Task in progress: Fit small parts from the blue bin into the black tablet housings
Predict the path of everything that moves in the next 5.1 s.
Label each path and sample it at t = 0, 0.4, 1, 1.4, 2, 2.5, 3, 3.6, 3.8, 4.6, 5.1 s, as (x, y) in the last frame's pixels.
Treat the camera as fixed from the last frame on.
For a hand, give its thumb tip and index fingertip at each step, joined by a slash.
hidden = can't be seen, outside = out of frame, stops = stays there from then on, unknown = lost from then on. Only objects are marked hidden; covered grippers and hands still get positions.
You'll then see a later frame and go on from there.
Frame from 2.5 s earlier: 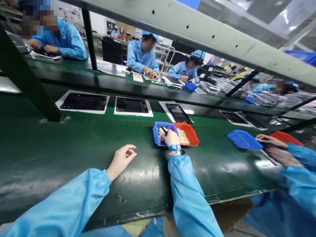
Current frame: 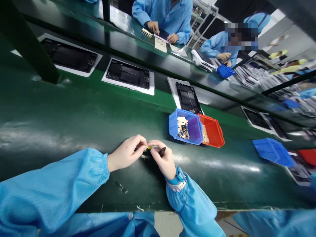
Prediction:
black tweezers: (161, 151) (163, 151) (161, 152) (161, 152) (182, 166) (202, 184) (192, 163) (156, 151) (171, 153) (176, 155) (175, 158)
small black flex part with wire: (149, 147) (148, 148) (147, 149) (146, 148) hidden hidden (192, 181) (150, 168) (148, 159) (148, 152) (149, 154)
left hand: (144, 145)/(145, 146) (147, 149)/(146, 149) (143, 147)/(145, 149) (143, 146)/(145, 147) (137, 131)/(137, 134) (224, 126)/(221, 129) (175, 150)/(168, 156) (148, 165)/(145, 169) (142, 153)/(140, 158) (142, 149)/(138, 153) (143, 151)/(139, 156)
right hand: (151, 148)/(147, 147) (149, 148)/(149, 151) (148, 149)/(147, 152) (147, 148)/(147, 151) (190, 191)/(168, 168) (233, 222)/(189, 197) (194, 182)/(179, 140) (146, 169)/(144, 132) (165, 153)/(158, 137) (165, 152)/(163, 147) (165, 155)/(163, 151)

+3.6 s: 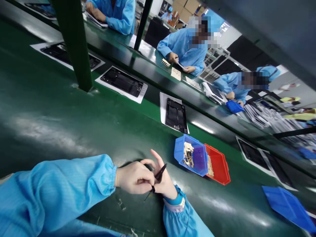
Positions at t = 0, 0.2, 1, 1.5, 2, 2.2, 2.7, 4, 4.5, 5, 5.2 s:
black tweezers: (160, 173) (175, 179) (179, 182) (178, 185) (173, 180) (172, 179) (180, 178) hidden (184, 176) (185, 177) (192, 187)
black tablet housing on white sheet: (176, 115) (176, 115) (176, 115) (176, 115) (176, 115) (176, 115) (176, 115) (156, 100) (152, 99) (149, 110) (147, 118)
small black flex part with wire: (153, 189) (151, 179) (152, 172) (153, 174) (153, 177) (153, 177) (160, 172) hidden (169, 173) (170, 175) (174, 185)
left hand: (151, 185)/(147, 189) (147, 171)/(144, 177) (146, 168)/(142, 171) (147, 169)/(143, 174) (147, 172)/(144, 176) (147, 173)/(144, 177) (147, 139)/(140, 141) (142, 98)/(140, 93) (138, 94)/(134, 91) unknown
right hand: (149, 190)/(151, 151) (169, 178)/(163, 160) (168, 176)/(167, 171) (168, 179)/(167, 175) (166, 176)/(163, 174) (165, 176)/(161, 174) (172, 173)/(170, 171) unknown

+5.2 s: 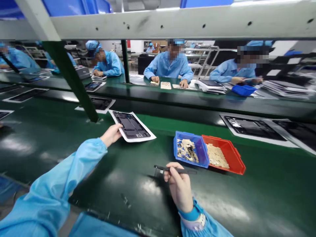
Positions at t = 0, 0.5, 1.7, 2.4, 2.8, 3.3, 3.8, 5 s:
black tweezers: (175, 170) outside (134, 158) stops
black tablet housing on white sheet: (131, 126) (119, 197) (112, 158) (115, 159) (116, 159) (118, 160) (119, 161) (121, 165)
small black flex part with wire: (159, 171) outside (121, 161) stops
left hand: (123, 127)/(125, 124) (126, 215)/(132, 216) (112, 162)/(112, 165) (112, 163)/(112, 166) (112, 163)/(112, 165) (112, 163)/(112, 165) (112, 163)/(112, 165) (112, 164)/(119, 162)
right hand: (170, 167)/(168, 168) outside (127, 156)/(127, 160) stops

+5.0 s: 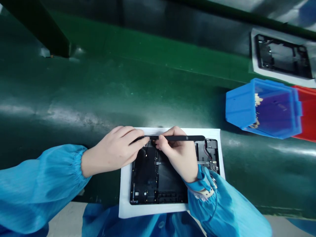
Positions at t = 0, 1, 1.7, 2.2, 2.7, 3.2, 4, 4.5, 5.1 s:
black tweezers: (178, 138) (186, 140) (148, 164) (165, 159) (201, 164) (174, 147) outside (239, 154) (270, 176)
black tablet housing on white sheet: (172, 170) (172, 169) (173, 173) (175, 171) (173, 172) (175, 175) (172, 163) (150, 34) (131, 37)
left hand: (137, 145)/(147, 140) (137, 146)/(149, 139) (135, 147)/(143, 140) (142, 163)/(147, 142) (141, 164)/(148, 142) (124, 120)/(126, 119) (171, 131)/(165, 130) outside (180, 60)/(170, 70)
right hand: (159, 135)/(162, 140) (165, 136)/(167, 141) (150, 155)/(155, 156) (159, 142)/(157, 146) (188, 154)/(165, 145) (158, 141)/(153, 139) (307, 191)/outside (246, 164)/(239, 160) (263, 173)/(256, 166)

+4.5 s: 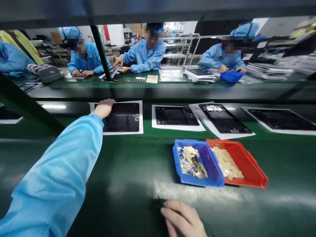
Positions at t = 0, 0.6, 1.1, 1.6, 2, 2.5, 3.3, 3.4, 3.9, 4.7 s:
black tweezers: (162, 202) (182, 223) (194, 154) (200, 155) (162, 202) (160, 212) (234, 170) (238, 170) (159, 215) (161, 215)
black tablet housing on white sheet: (120, 117) (79, 125) stops
small black flex part with wire: hidden hidden hidden hidden (146, 197) (145, 198) (148, 202) (148, 202) (144, 206) (145, 203)
left hand: (114, 105)/(115, 104) (125, 134)/(123, 139) (136, 192)/(127, 204) (134, 198)/(133, 208) (143, 199)/(143, 200) (142, 199)/(145, 201) (142, 200)/(146, 203) (142, 200)/(146, 201) (140, 200)/(140, 206) (143, 204)/(143, 202)
right hand: (170, 213)/(161, 209) (179, 220)/(170, 213) (192, 156)/(193, 153) (191, 155)/(192, 154) (149, 194)/(150, 199) (147, 200)/(145, 196) (228, 164)/(229, 165) (225, 165)/(228, 166) (146, 208)/(143, 208) (147, 205)/(145, 210)

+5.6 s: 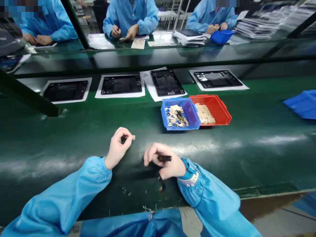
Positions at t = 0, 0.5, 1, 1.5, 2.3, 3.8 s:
black tweezers: (163, 158) (174, 171) (167, 158) (146, 138) (145, 145) (181, 147)
small black flex part with wire: (161, 184) (189, 202) (173, 179) (120, 149) (126, 153) (163, 151)
beige backing paper piece: (133, 137) (207, 103) hidden hidden hidden hidden
left hand: (131, 135)/(131, 139) (203, 103)/(202, 107) (146, 155)/(147, 161) (116, 145)/(115, 157) (121, 148)/(118, 157) (131, 93)/(128, 91)
right hand: (153, 176)/(149, 161) (204, 209)/(172, 186) (168, 188)/(143, 142) (133, 142)/(129, 131) (138, 146)/(135, 143) (173, 146)/(165, 145)

